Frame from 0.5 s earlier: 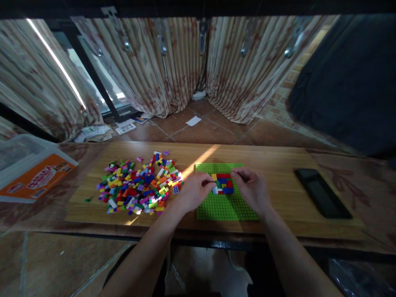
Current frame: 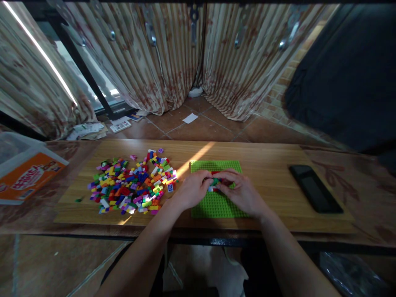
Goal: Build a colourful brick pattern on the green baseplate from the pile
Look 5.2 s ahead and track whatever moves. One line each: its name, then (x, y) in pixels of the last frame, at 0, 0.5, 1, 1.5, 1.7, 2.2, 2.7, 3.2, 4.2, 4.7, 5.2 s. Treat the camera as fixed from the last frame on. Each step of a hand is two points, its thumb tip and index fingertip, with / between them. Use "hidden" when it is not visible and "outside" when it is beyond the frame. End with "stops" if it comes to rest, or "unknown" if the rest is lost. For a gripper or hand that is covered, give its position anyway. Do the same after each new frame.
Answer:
left hand: (212, 180)/(213, 184) (208, 179)/(211, 182) (211, 183)/(212, 188) (210, 183)/(211, 189) (209, 184)/(211, 188) (209, 184)/(210, 189) (209, 184)/(210, 188) (211, 179)/(207, 178) (210, 178)/(209, 177) (165, 160)/(168, 162) (169, 181)/(169, 184)
right hand: (218, 184)/(211, 179) (221, 184)/(217, 181) (223, 183)/(220, 180) (222, 181)/(219, 180) (221, 181)/(219, 180) (220, 184)/(218, 179) (223, 181)/(221, 178) (221, 179)/(223, 176) (222, 177)/(224, 174) (217, 175)/(216, 176) (192, 195)/(189, 198)

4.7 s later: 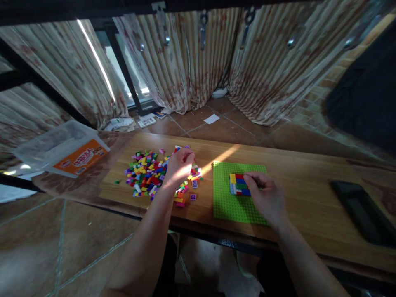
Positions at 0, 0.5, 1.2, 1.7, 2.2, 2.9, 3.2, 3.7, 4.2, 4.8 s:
red brick: hidden hidden hidden hidden hidden hidden hidden (193, 172) (213, 184) (216, 185)
blue flat brick: hidden hidden hidden hidden hidden hidden hidden (196, 171) (217, 187) (219, 186)
left hand: (193, 156)/(195, 158) (194, 176)/(193, 179) (168, 158)/(172, 157) (174, 156)/(179, 145) (174, 155)/(177, 147) (176, 162)/(182, 154) (174, 162)/(181, 154) (193, 171)/(199, 164) (219, 192)/(217, 185) (220, 188)/(216, 187)
right hand: (245, 177)/(242, 178) (217, 193)/(213, 195) (219, 193)/(215, 195) (221, 193)/(217, 195) (217, 194)/(214, 198) (207, 204)/(205, 209) (207, 204)/(204, 208) (211, 197)/(208, 191) (213, 192)/(214, 191) (215, 191)/(216, 193)

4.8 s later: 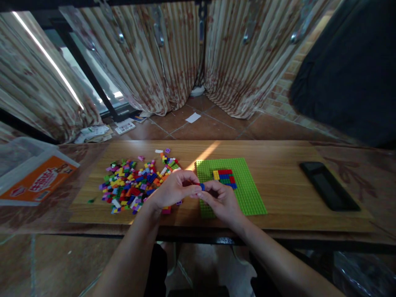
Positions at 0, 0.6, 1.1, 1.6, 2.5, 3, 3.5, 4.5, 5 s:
red brick: (199, 186) (194, 178) (206, 179) (224, 187) stops
blue flat brick: (202, 187) (196, 194) (189, 195) (181, 196) stops
left hand: (203, 189)/(200, 189) (194, 178)/(198, 174) (208, 183)/(210, 181) (222, 189)/(227, 191) (212, 177)/(217, 176) (214, 184)/(218, 176) (220, 184)/(216, 175) (219, 182)/(218, 177) (180, 164)/(182, 162)
right hand: (198, 193)/(200, 195) (196, 198)/(191, 192) (225, 177)/(220, 176) (239, 169)/(236, 168) (230, 178)/(228, 177) (225, 186)/(222, 186) (225, 186)/(222, 186) (227, 181)/(228, 184) (230, 173)/(231, 176)

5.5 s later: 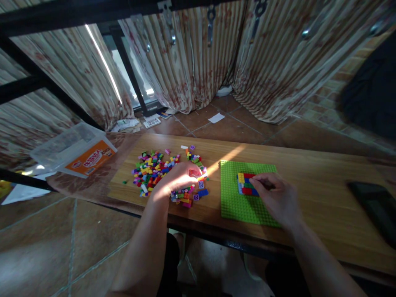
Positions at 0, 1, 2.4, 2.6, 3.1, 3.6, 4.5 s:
purple square brick: (196, 197) hidden (241, 184) stops
left hand: (200, 179)/(200, 182) (198, 174)/(201, 176) (237, 186)/(239, 187) (238, 186)/(239, 188) stops
right hand: (253, 180)/(252, 184) (195, 201)/(193, 198) (244, 181)/(240, 185) (244, 181)/(241, 184) (245, 180)/(242, 185) (245, 180)/(242, 185) (243, 180)/(247, 187)

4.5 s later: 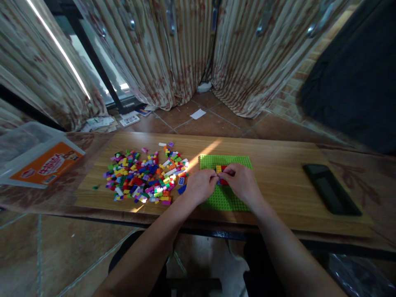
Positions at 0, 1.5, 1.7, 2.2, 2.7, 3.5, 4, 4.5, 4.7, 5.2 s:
small purple brick: hidden hidden hidden (183, 166) (205, 173) (198, 185) (195, 185) (191, 186) (190, 185) (209, 178)
small green brick: hidden hidden hidden hidden (209, 172) (201, 171) (199, 185) (219, 172) (229, 169) hidden
left hand: (217, 178)/(215, 183) (171, 174)/(173, 176) (176, 168)/(177, 169) (184, 164)/(187, 166) (208, 177)/(208, 180) (200, 175)/(203, 170) (198, 189)/(200, 182) (194, 184)/(192, 182) (191, 181)/(191, 183) (207, 181)/(210, 186)
right hand: (220, 172)/(223, 179) (207, 179)/(209, 185) (205, 180)/(207, 186) (205, 181)/(207, 187) (207, 177)/(207, 173) (197, 188)/(197, 183) (195, 190)/(193, 187) (217, 177)/(215, 172) (229, 172)/(226, 168) (218, 182)/(217, 179)

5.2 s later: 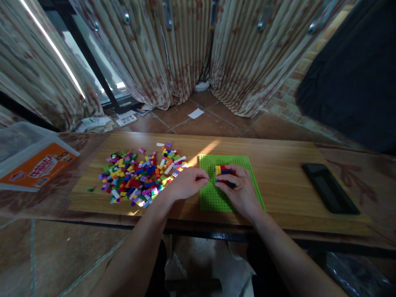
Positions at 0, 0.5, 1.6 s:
small purple brick: (208, 179) (218, 181) (219, 181)
left hand: (206, 182)/(209, 186) (216, 182)/(215, 189) (218, 180)/(217, 188)
right hand: (217, 183)/(216, 180) (221, 182)/(219, 177) (232, 175)/(228, 168)

